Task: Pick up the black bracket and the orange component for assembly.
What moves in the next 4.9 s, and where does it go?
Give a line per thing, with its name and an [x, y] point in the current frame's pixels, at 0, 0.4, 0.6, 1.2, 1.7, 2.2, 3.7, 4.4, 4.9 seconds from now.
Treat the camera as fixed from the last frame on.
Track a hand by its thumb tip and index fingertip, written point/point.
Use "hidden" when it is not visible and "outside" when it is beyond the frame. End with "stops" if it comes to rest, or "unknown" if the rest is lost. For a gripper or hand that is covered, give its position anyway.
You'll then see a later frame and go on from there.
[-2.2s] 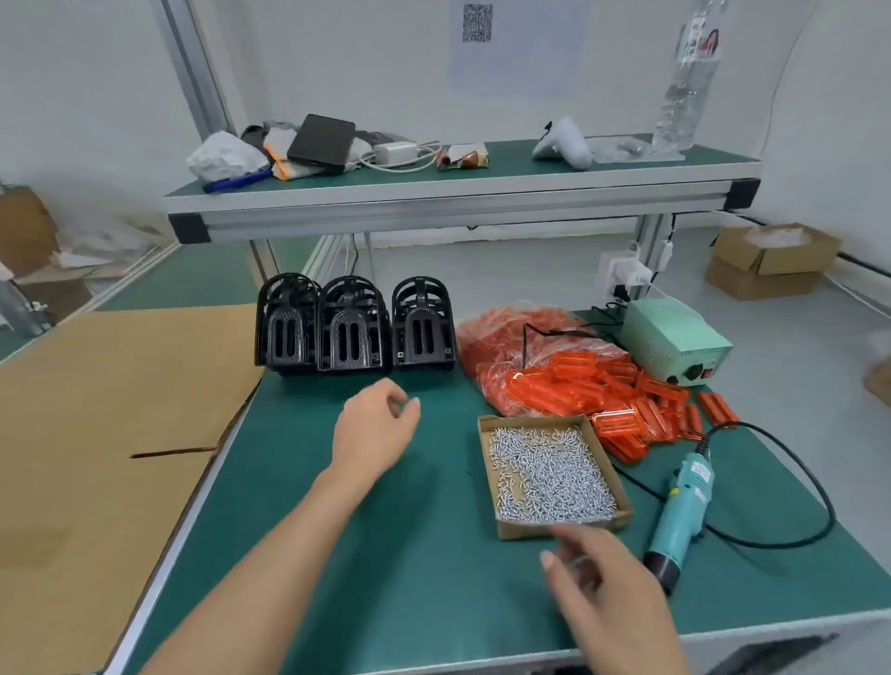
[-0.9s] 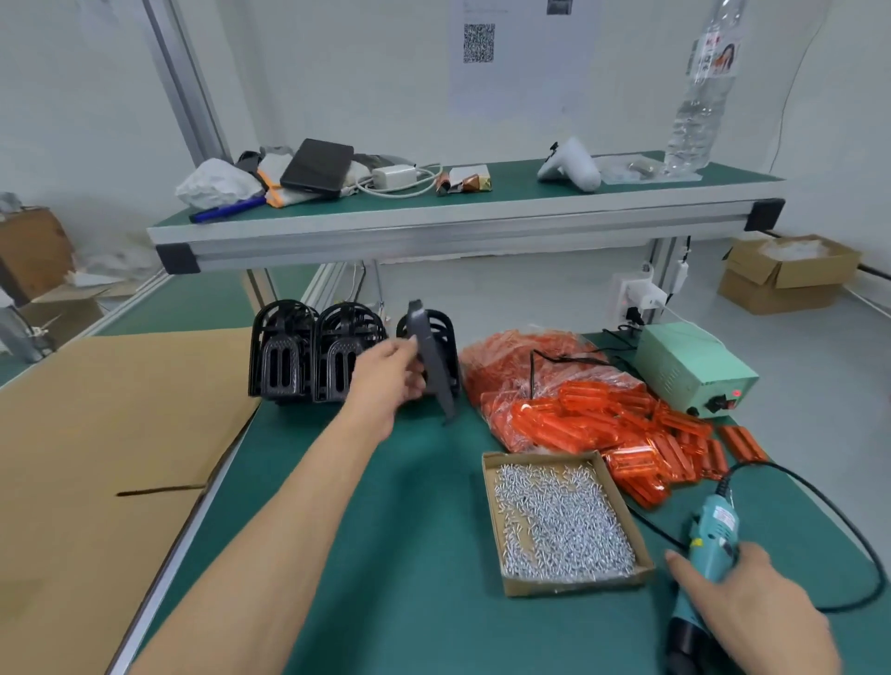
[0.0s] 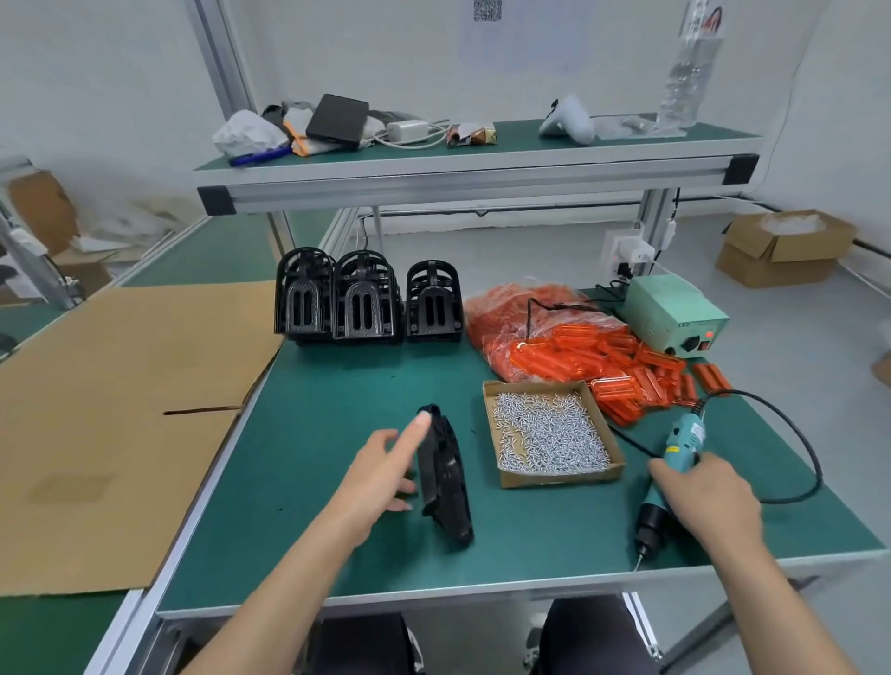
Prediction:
black plastic bracket: [445, 476] [426, 502] [441, 472] stops
teal electric screwdriver: [670, 480] [672, 480] [690, 471] stops
left hand: [424, 414]/[412, 435] [395, 453]/[391, 464] [391, 449]/[384, 446] [413, 407]/[397, 405] [564, 366]/[544, 339] [541, 345]/[538, 349] [439, 497]/[440, 454] [444, 503]/[442, 450] [444, 491]/[443, 444]
right hand: [653, 465]/[685, 483] [658, 462]/[677, 482] [686, 450]/[678, 476] [684, 437]/[679, 423] [700, 435]/[668, 428] [718, 431]/[667, 423] stops

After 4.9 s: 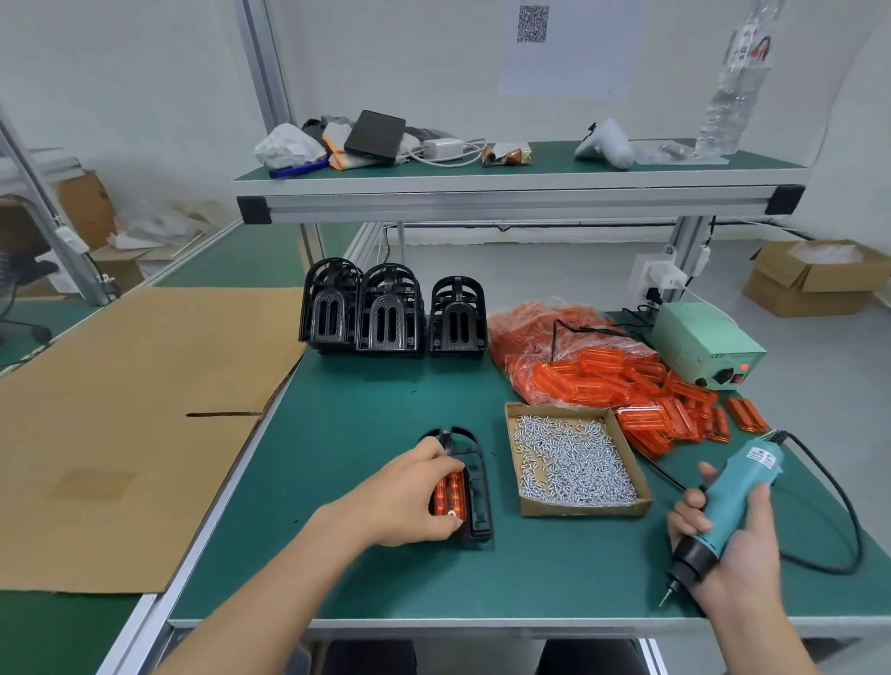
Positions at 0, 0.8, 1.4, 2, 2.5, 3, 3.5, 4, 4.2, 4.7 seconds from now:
left hand: [463, 515]/[463, 465] [455, 455]/[443, 455] [458, 522]/[452, 485] [473, 516]/[459, 514] [472, 506]/[466, 501] [466, 509]/[461, 506] [465, 517]/[463, 514] [461, 521]/[459, 518] [463, 524]/[459, 523] [459, 524]/[455, 510]

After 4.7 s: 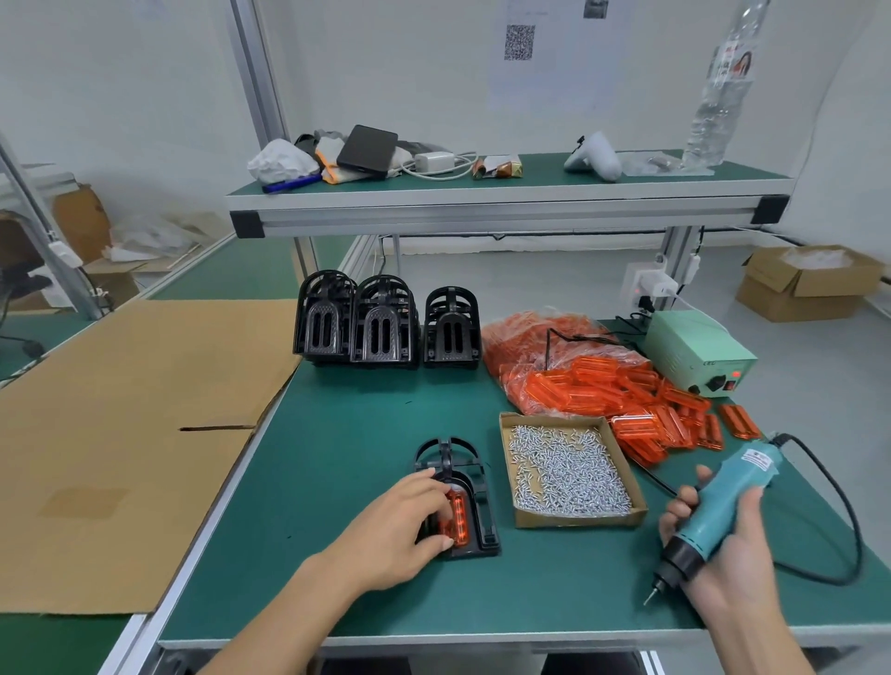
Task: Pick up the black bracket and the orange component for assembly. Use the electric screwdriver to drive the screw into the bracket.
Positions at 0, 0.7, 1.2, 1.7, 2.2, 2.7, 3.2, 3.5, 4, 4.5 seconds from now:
teal electric screwdriver: [718, 512] [666, 451] [657, 446] [656, 423] [605, 415] [484, 382] [482, 392] [481, 391] [476, 393] [455, 395]
small silver screw: hidden hidden hidden [518, 500] [499, 491] hidden hidden hidden hidden hidden
left hand: [454, 538]/[450, 523] [530, 479]/[538, 480] [526, 478]/[536, 486] [505, 486]/[519, 506] [490, 493]/[499, 506] [447, 470]/[447, 470] [453, 478]/[455, 484] [456, 479]/[456, 485] [454, 481]/[456, 484] [453, 490]/[450, 485]
right hand: [754, 483]/[700, 467] [658, 414]/[631, 415] [642, 409]/[620, 409] [641, 378]/[630, 390] [590, 375]/[580, 387] [450, 370]/[454, 376] [451, 375]/[457, 387] [450, 376]/[453, 391] [445, 378]/[450, 395] [419, 390]/[427, 405]

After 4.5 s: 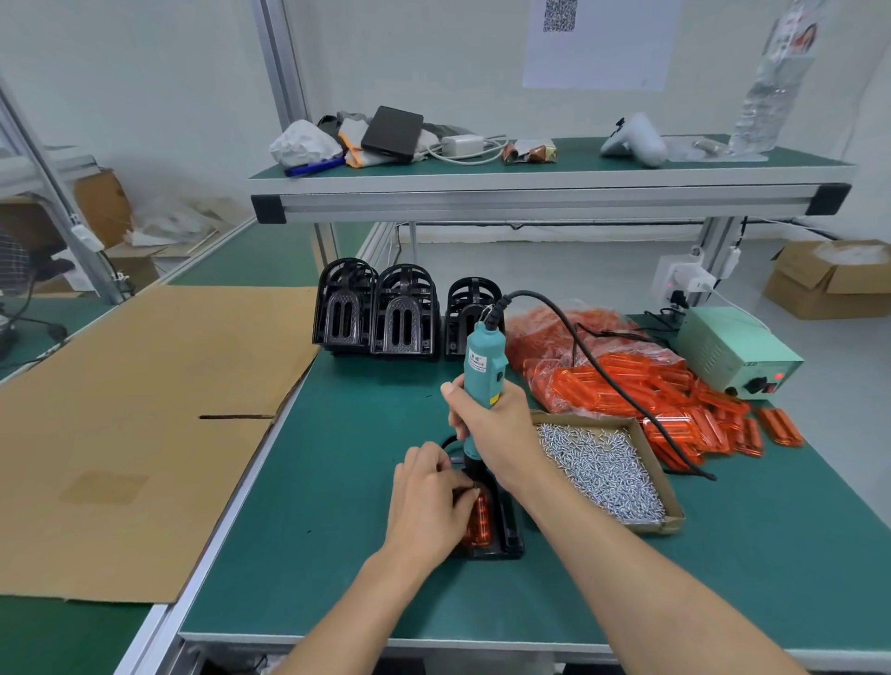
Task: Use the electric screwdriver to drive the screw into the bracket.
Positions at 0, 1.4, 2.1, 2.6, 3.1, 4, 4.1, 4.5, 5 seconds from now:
teal electric screwdriver: [483, 392] [483, 395] [491, 387] [481, 395] [539, 355] [754, 459] [755, 456] [691, 425] [643, 418]
small silver screw: hidden hidden hidden hidden hidden hidden hidden [542, 472] [505, 475]
left hand: [476, 489]/[474, 484] [473, 488]/[470, 482] [473, 490]/[470, 482] [484, 498]/[469, 483] [484, 493]/[472, 482] [559, 485]/[561, 490] [579, 476]/[580, 487] [535, 470]/[535, 468] [500, 479]/[500, 476]
right hand: [445, 386]/[453, 401] [484, 365]/[459, 382] [453, 381]/[465, 391] [447, 392]/[456, 406] [488, 344]/[496, 352] [733, 411]/[733, 425] [731, 405]/[732, 420] [672, 376]/[672, 392] [625, 370]/[625, 387]

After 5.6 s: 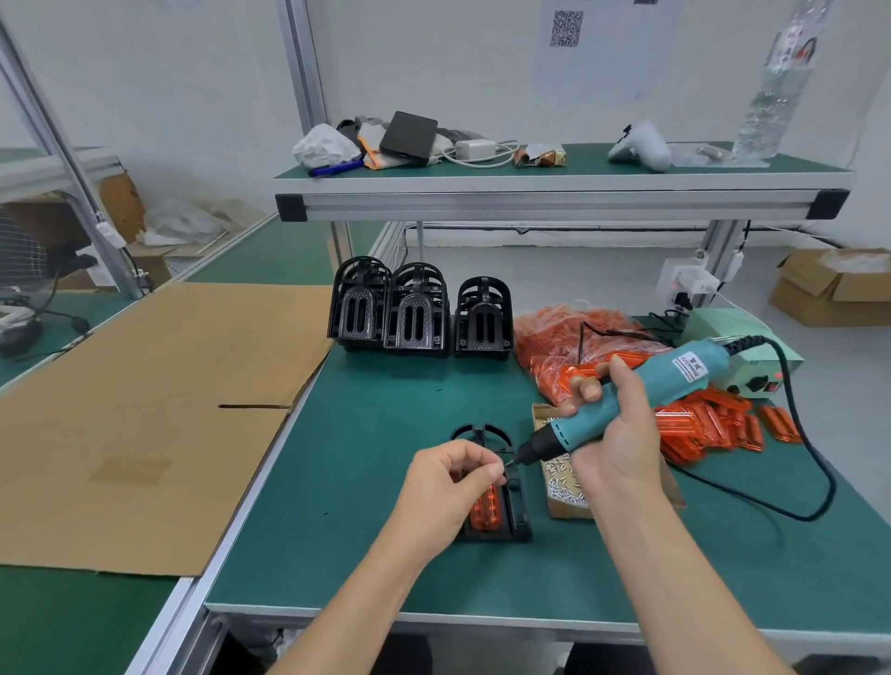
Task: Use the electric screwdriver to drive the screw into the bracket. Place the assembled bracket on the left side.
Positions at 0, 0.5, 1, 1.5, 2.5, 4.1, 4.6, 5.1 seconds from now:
teal electric screwdriver: [626, 401] [542, 427] [532, 424] [517, 420] [531, 408] hidden hidden hidden
left hand: [498, 466]/[502, 466] [493, 518]/[489, 517] [491, 515]/[486, 518] [491, 520]/[488, 517] [493, 526]/[487, 521] unknown
right hand: [603, 358]/[604, 374] [505, 402]/[512, 416] [494, 402]/[499, 414] [479, 403]/[485, 420] [492, 391]/[499, 402] unknown

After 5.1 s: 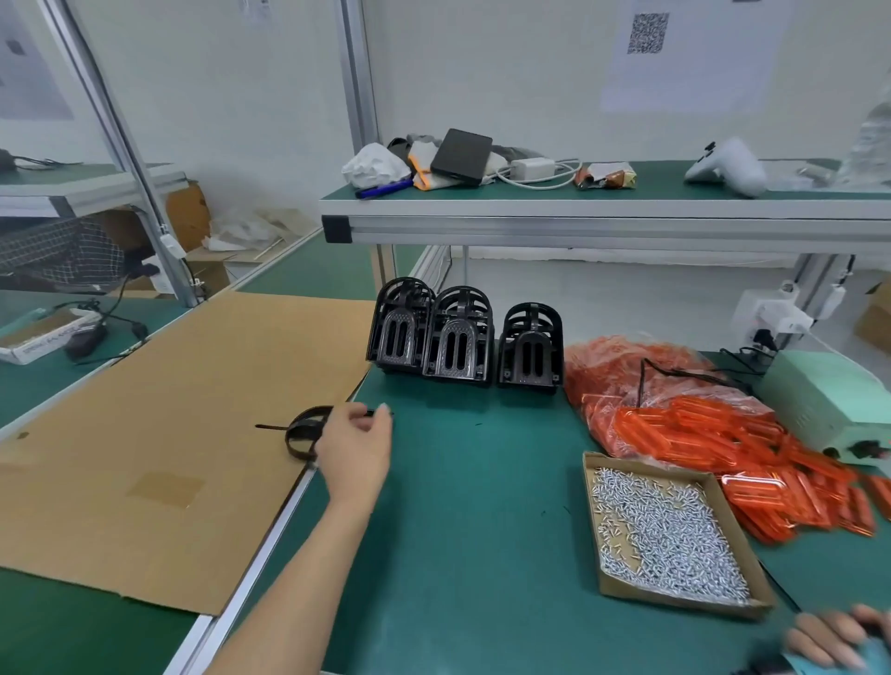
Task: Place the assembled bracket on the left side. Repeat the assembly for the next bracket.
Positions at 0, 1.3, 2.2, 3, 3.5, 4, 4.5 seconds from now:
black plastic bracket: [458, 342] hidden [508, 572] [518, 577] stops
orange plastic reflector: hidden hidden hidden hidden [595, 500] [512, 560] [503, 577]

